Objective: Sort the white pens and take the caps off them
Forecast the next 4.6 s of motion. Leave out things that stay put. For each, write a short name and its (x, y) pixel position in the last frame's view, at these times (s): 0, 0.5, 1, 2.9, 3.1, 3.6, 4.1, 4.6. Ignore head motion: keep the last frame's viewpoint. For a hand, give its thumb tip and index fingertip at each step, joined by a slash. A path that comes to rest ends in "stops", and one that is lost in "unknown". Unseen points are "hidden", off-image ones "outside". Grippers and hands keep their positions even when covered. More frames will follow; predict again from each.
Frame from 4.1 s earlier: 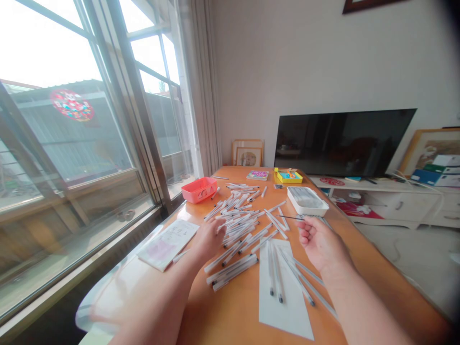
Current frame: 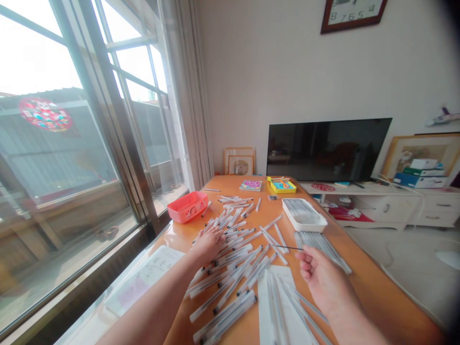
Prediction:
thin black ink refill: (289, 248) (289, 247) (290, 248) (294, 253) (296, 253) (297, 250) (297, 248) (303, 241)
left hand: (225, 238)/(227, 238) (221, 226)/(222, 228) (214, 229)/(217, 228) unknown
right hand: (303, 247)/(305, 250) (303, 247)/(306, 252) (303, 247)/(306, 251) (303, 248)/(309, 251) (305, 247)/(308, 250) (307, 246)/(310, 249) (311, 244)/(310, 245) (323, 240)/(317, 239)

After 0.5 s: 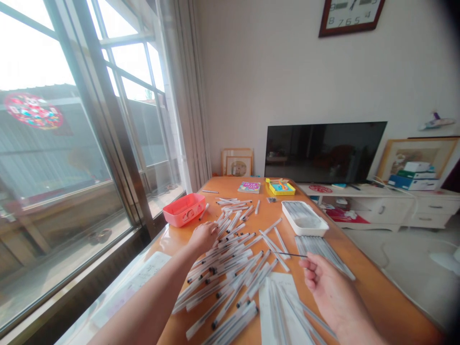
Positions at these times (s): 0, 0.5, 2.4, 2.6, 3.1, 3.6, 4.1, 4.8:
thin black ink refill: (292, 254) (293, 255) (297, 261) (299, 261) (300, 258) (301, 255) (307, 248) (279, 253)
right hand: (307, 254)/(309, 259) (307, 254)/(309, 259) (307, 256)/(313, 258) (309, 255)/(312, 257) (312, 253)/(314, 256) (316, 252)/(314, 252) (328, 247)/(321, 246) (289, 273)/(281, 255)

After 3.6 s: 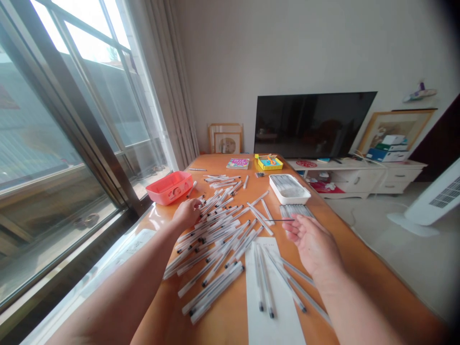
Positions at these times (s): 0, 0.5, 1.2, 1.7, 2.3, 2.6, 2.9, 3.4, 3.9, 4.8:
thin black ink refill: (282, 220) (288, 213) (263, 221) (263, 229) (257, 233) (269, 230) (263, 232) (265, 228) (274, 216) (252, 235)
translucent white pen barrel: hidden hidden hidden hidden hidden hidden (183, 257) (186, 237) (201, 233) (218, 253)
left hand: (197, 210)/(202, 206) (211, 208)/(211, 205) (187, 214)/(185, 213) (192, 244)/(196, 243) (188, 259)/(193, 257) (191, 258)/(190, 261) (194, 249)/(194, 249) (189, 232)/(189, 234) (206, 238)/(208, 233) (221, 257)/(226, 255)
right hand: (296, 216)/(294, 217) (307, 211)/(301, 211) (271, 236)/(265, 222) (273, 234)/(269, 232) (269, 239)/(265, 237) (281, 235)/(280, 239) (268, 237)/(274, 243) (271, 233)/(274, 239) (282, 225)/(278, 216) (271, 226)/(265, 223)

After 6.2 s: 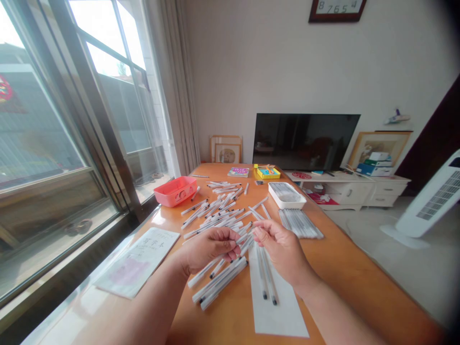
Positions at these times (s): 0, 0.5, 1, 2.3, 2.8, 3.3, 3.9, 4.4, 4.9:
translucent white pen barrel: (236, 242) (233, 242) (241, 228) (244, 228) (248, 227) (249, 227) (240, 233) (235, 234) (236, 234)
small black pen tip: hidden hidden hidden hidden hidden (196, 206) (216, 213) (215, 219) (218, 220)
left hand: (239, 246)/(241, 246) (238, 233)/(235, 233) (223, 222)/(220, 219) unknown
right hand: (258, 230)/(254, 226) (249, 237)/(248, 243) (248, 241)/(246, 241) (256, 238)/(248, 234) (258, 235)/(249, 230) (259, 235)/(251, 230) (252, 242)/(243, 237) stops

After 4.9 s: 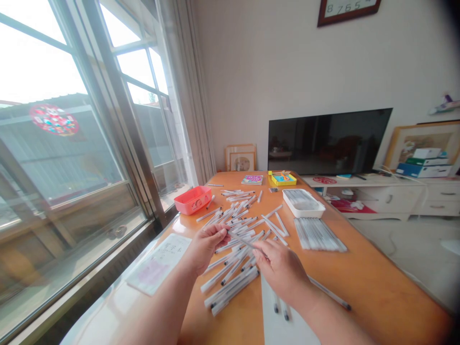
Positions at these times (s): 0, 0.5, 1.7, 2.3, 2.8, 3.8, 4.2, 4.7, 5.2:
small black pen tip: (227, 227) (228, 230) (231, 232) (229, 234) (228, 234) (233, 235) stops
left hand: (228, 232)/(229, 231) (230, 234)/(230, 232) (230, 232)/(233, 229) (231, 230)/(232, 242) (226, 226)/(228, 241) (232, 233)/(237, 232) (232, 231)/(232, 242) (230, 229)/(234, 240) (232, 233)/(236, 233)
right hand: (260, 252)/(252, 249) (258, 251)/(253, 254) (259, 241)/(262, 261) (258, 242)/(261, 261) (257, 242)/(260, 261) (259, 242)/(262, 262) (258, 243)/(262, 261) (259, 241)/(265, 266) (259, 243)/(258, 259)

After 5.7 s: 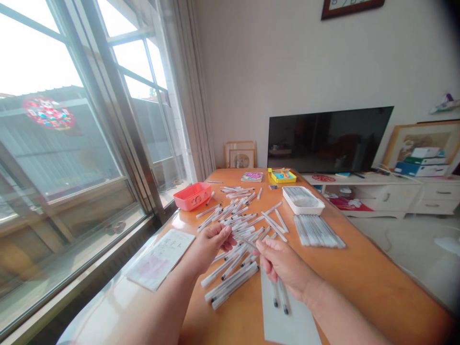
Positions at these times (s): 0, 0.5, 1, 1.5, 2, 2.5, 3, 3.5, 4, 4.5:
translucent white pen barrel: (246, 242) (250, 242) (272, 232) (281, 228) (282, 226) (283, 226) (283, 226) (284, 225) (282, 226) (277, 228)
small black pen tip: (235, 229) (237, 226) (273, 212) (290, 211) (290, 208) (292, 208) (294, 210) (302, 218) (299, 219) (295, 221)
left hand: (231, 227)/(233, 239) (216, 219)/(221, 224) (188, 216)/(188, 220) (176, 217)/(176, 217) (221, 223)/(219, 223) (222, 220)/(217, 219) unknown
right hand: (258, 239)/(260, 258) (255, 248)/(256, 258) (269, 235)/(271, 241) (276, 229)/(277, 235) (277, 226)/(279, 233) (278, 226)/(279, 233) (279, 225)/(281, 231) (285, 221)/(285, 224) (276, 226)/(274, 228) (270, 229)/(270, 231)

